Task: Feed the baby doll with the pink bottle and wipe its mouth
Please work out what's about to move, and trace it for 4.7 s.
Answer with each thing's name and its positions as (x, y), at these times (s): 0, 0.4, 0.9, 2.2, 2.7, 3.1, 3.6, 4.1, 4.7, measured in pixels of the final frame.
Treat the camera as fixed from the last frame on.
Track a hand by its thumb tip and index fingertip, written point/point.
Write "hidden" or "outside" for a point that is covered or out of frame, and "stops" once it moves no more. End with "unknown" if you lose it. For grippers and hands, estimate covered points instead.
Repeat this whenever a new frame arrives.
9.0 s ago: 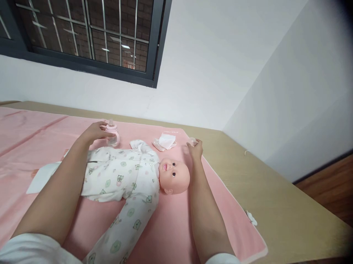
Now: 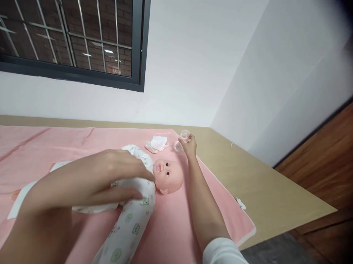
pink baby bottle: (181, 142) (163, 131) (138, 140) (121, 132) (101, 141) (99, 142) (98, 143) stops
clear bottle cap: (185, 135) (171, 119) (144, 126) (160, 119) (180, 149) (180, 150) (181, 150) (182, 150) hidden
left hand: (143, 184)/(153, 179) (141, 133)/(143, 126) (139, 145)/(143, 125) (120, 138)/(125, 117) (103, 142)/(103, 132) (98, 147)/(98, 135) (97, 149)/(98, 137) (91, 145)/(82, 123) (160, 157)/(165, 155)
right hand: (179, 138)/(187, 134) (163, 127)/(168, 121) (132, 141)/(140, 127) (153, 126)/(157, 117) (176, 149)/(181, 146) (177, 151)/(185, 147) (177, 148)/(185, 146) (175, 147)/(186, 145) (173, 143)/(169, 148)

